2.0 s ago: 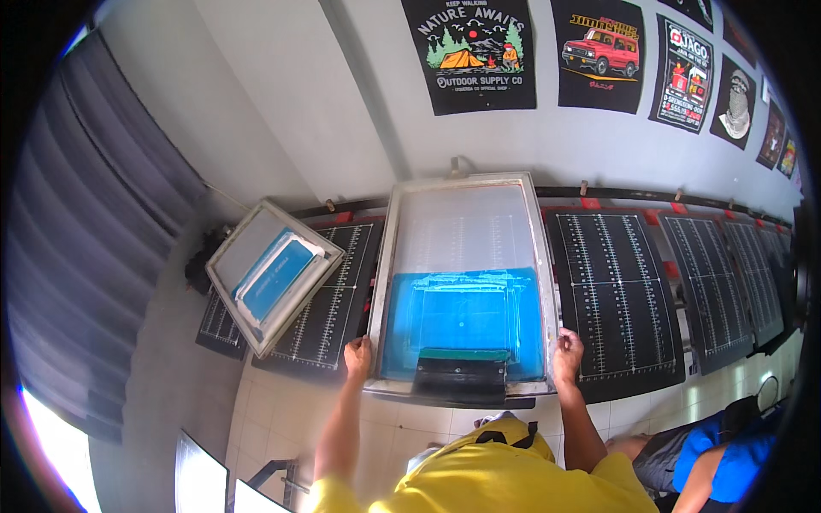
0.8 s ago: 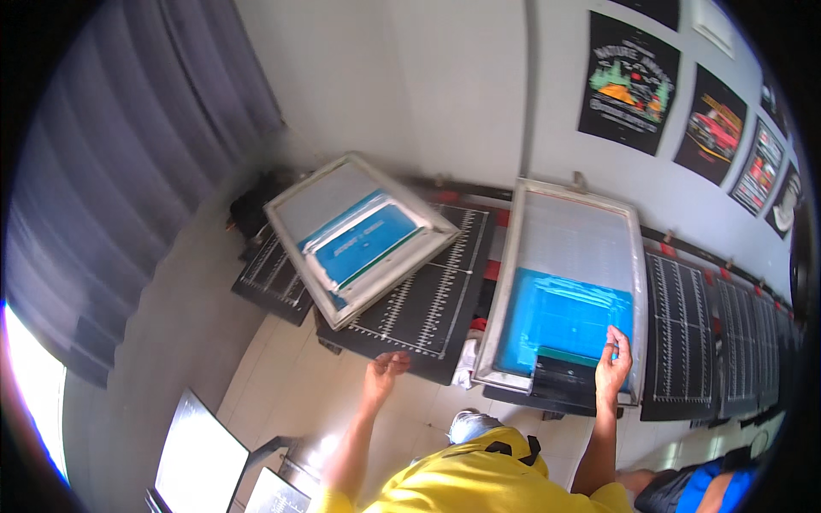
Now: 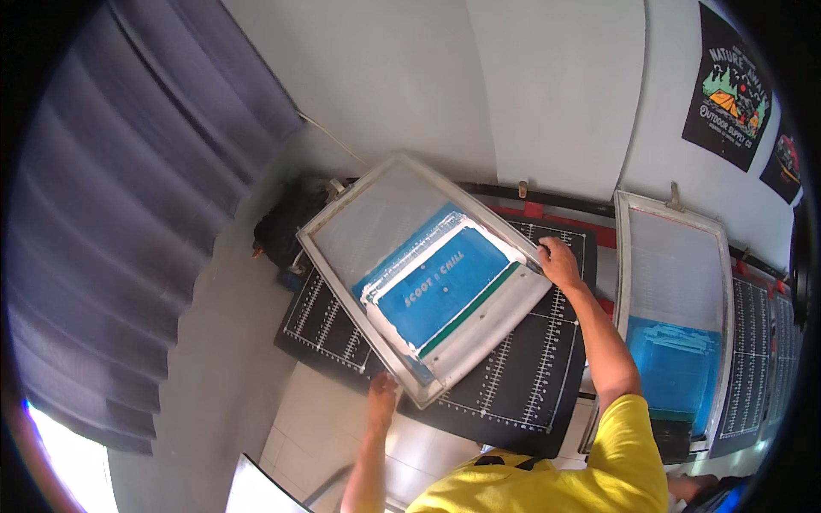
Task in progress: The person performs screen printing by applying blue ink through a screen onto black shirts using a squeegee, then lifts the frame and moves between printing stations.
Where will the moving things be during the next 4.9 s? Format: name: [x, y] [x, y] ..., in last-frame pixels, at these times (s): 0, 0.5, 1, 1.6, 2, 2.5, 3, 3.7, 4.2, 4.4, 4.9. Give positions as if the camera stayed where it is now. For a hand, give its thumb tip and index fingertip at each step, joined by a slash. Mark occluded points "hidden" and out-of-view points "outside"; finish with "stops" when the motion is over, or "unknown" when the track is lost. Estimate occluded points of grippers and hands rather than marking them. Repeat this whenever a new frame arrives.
"Scoot & Chill" screen printing frame with squeegee: [425, 274] [422, 277] [422, 266] [488, 288] [608, 351] [711, 393] [744, 363] [749, 335] [753, 342] [757, 343] [777, 318]
left hand: [391, 378]/[386, 373] [390, 371]/[395, 374] [363, 345]/[367, 342] [326, 313]/[343, 312] unknown
right hand: [540, 248]/[542, 243] [524, 235]/[529, 243] [521, 253]/[522, 262] [564, 382]/[565, 370] [621, 432]/[625, 419] [676, 463]/[683, 451] [705, 448]/[711, 437] [730, 429]/[734, 420] [738, 429]/[739, 421] [743, 426]/[744, 419] [765, 398]/[766, 393]

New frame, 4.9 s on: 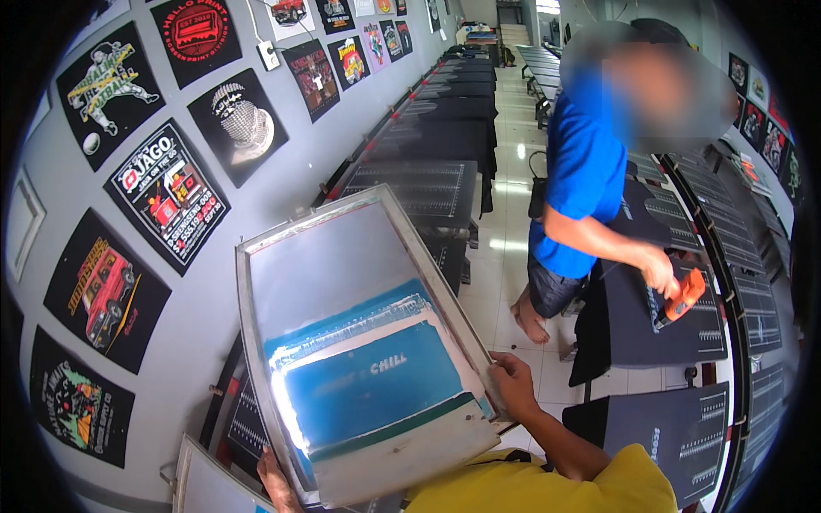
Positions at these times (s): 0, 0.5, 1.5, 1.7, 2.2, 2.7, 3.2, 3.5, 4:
"Scoot & Chill" screen printing frame with squeegee: [363, 344] [380, 252] [406, 187] [412, 179] [418, 169] [403, 172] [393, 174] [395, 171] [397, 164]
left hand: [263, 448]/[269, 448] [274, 329]/[287, 337] [334, 225]/[337, 236] [340, 212]/[344, 223] [355, 204]/[354, 207] [349, 205]/[349, 212] [354, 202]/[351, 208] [359, 198]/[355, 205] [371, 180]/[369, 191]
right hand: [491, 369]/[488, 356] [490, 288]/[489, 280] [487, 222]/[489, 218] [489, 218]/[491, 214] [491, 201]/[491, 200] [486, 194]/[484, 194] [478, 179]/[477, 187] [478, 174]/[478, 182] [473, 167]/[470, 174]

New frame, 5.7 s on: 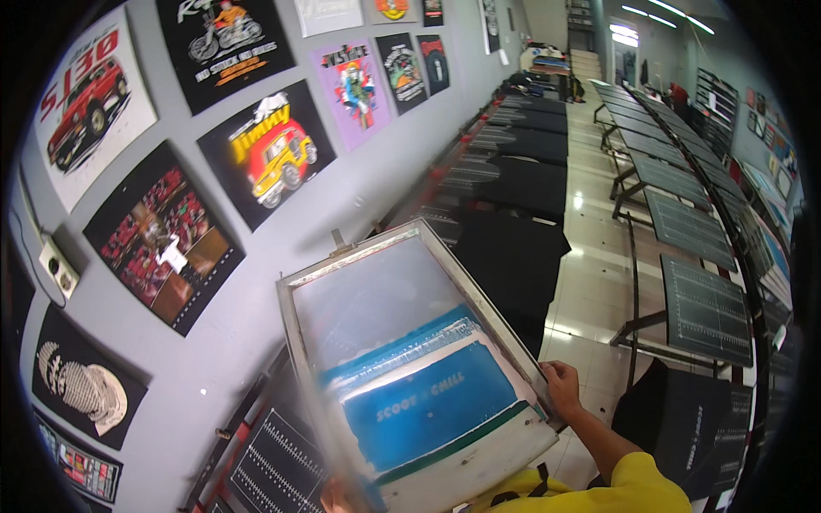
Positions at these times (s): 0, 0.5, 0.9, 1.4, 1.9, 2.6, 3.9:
"Scoot & Chill" screen printing frame with squeegee: [408, 366] [477, 307] [532, 234] [552, 176] [560, 142] [544, 116] [534, 113]
left hand: [335, 484]/[336, 476] [382, 411]/[394, 409] [455, 301]/[464, 307] [503, 202]/[509, 209] [524, 155]/[524, 163] [522, 127]/[526, 132] [549, 123]/[550, 129]
right hand: [545, 365]/[539, 367] [585, 325]/[579, 326] [612, 264]/[607, 266] [617, 208]/[614, 210] [612, 167]/[609, 169] [583, 129]/[581, 131] [554, 113]/[552, 113]

